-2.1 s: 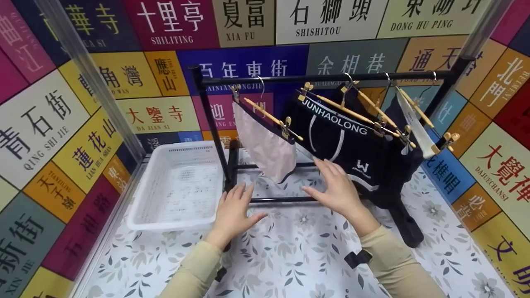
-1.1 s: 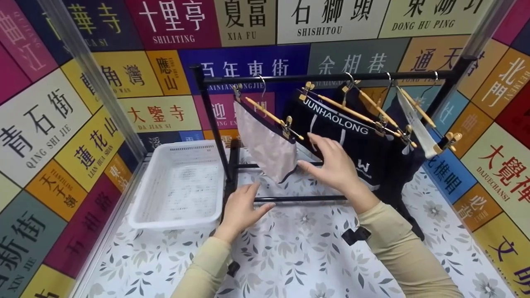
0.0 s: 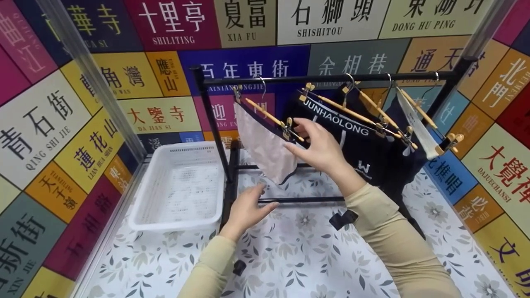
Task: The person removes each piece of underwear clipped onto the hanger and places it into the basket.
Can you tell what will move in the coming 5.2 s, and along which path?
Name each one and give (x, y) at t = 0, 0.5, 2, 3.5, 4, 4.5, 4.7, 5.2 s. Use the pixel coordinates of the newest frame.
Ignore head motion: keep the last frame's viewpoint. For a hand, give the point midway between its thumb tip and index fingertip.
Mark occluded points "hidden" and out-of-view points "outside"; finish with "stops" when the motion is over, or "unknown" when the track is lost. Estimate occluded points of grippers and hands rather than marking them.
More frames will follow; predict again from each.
pink underwear with navy trim: (268, 149) (268, 149) (272, 149) (287, 149) (291, 168) (291, 181) (291, 184) (288, 196)
wooden clip hanger: (267, 115) (267, 115) (271, 113) (289, 118) (294, 139) (296, 153) (294, 158) (289, 169)
left hand: (277, 189) (280, 189) (283, 176) (261, 151) (250, 147) (246, 144) (246, 146) (249, 149)
right hand: (295, 129) (290, 124) (296, 119) (322, 129) (330, 149) (331, 163) (331, 167) (326, 174)

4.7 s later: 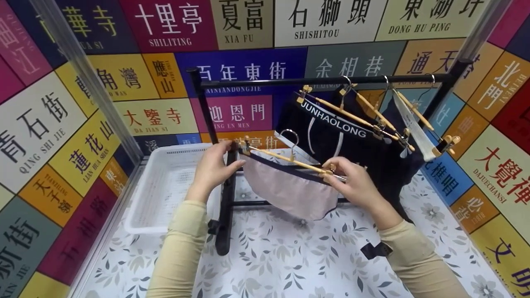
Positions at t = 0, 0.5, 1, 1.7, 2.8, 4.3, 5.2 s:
pink underwear with navy trim: (289, 186) (286, 199) (285, 201) (282, 203) (284, 214) (288, 218) (289, 219)
wooden clip hanger: (291, 161) (286, 171) (286, 173) (287, 177) (290, 186) stops
left hand: (244, 148) (247, 151) (248, 157) (247, 168) (251, 179) stops
right hand: (329, 169) (324, 176) (325, 175) (325, 175) (326, 181) (326, 183) (325, 186)

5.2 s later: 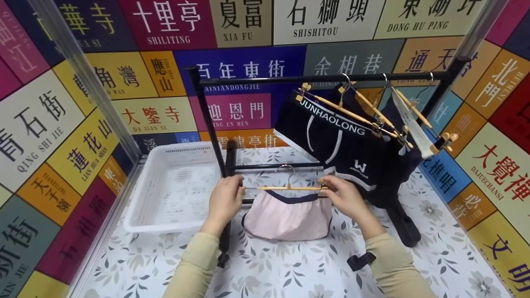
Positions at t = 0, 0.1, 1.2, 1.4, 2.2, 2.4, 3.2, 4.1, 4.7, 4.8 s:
pink underwear with navy trim: (288, 217) (288, 217) (288, 218) (288, 218) (288, 218) (288, 219) (288, 220) (289, 221) (292, 227) (292, 227)
left hand: (249, 179) (249, 178) (266, 182) (268, 183) (268, 186) stops

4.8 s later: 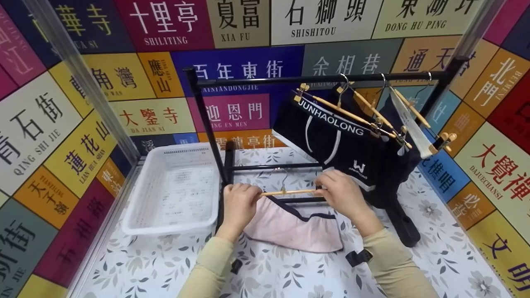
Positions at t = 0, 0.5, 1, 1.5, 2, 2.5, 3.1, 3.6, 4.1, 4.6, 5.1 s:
wooden clip hanger: (284, 192) (284, 195) (285, 196) (287, 197) (288, 199) (289, 200) (293, 201) (302, 200) (309, 195) stops
left hand: (266, 189) (266, 191) (267, 192) (268, 193) (269, 194) (270, 194) (275, 193) (276, 194) (283, 203) (288, 209) (294, 215)
right hand: (319, 184) (320, 186) (316, 186) (313, 190) (313, 195) (314, 195) (319, 197) (327, 197) (334, 196) stops

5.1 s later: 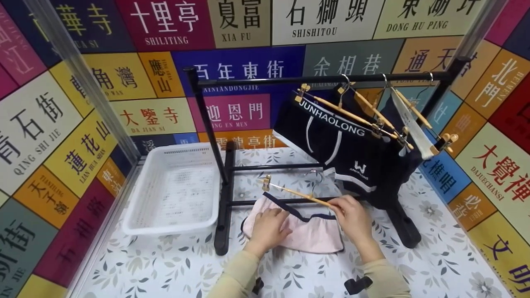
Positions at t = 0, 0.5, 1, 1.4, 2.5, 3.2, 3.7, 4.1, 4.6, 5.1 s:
pink underwear with navy trim: (294, 230) (294, 230) (295, 231) (295, 230) (294, 233) (294, 234) (293, 232) (289, 228) (284, 224) (275, 214)
left hand: (295, 216) (298, 223) (297, 223) (297, 224) (293, 228) (289, 227) (287, 223) (283, 218) (278, 211) (266, 203)

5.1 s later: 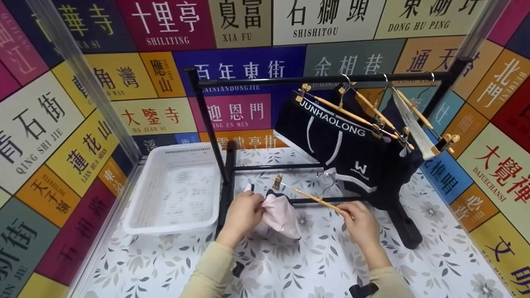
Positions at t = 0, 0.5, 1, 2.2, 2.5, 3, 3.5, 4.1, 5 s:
pink underwear with navy trim: (275, 214) (258, 201) (237, 192) (177, 182) (176, 186) (183, 210) stops
wooden clip hanger: (320, 201) (320, 201) (323, 199) (325, 197) (326, 196) (323, 194) (320, 183) (318, 168) (312, 141)
left hand: (266, 203) (249, 192) (225, 185) (170, 179) (169, 181) (176, 184) (183, 193) (194, 201) (214, 205)
right hand: (343, 205) (345, 205) (347, 203) (349, 201) (350, 201) (348, 198) (345, 186) (344, 170) (341, 144)

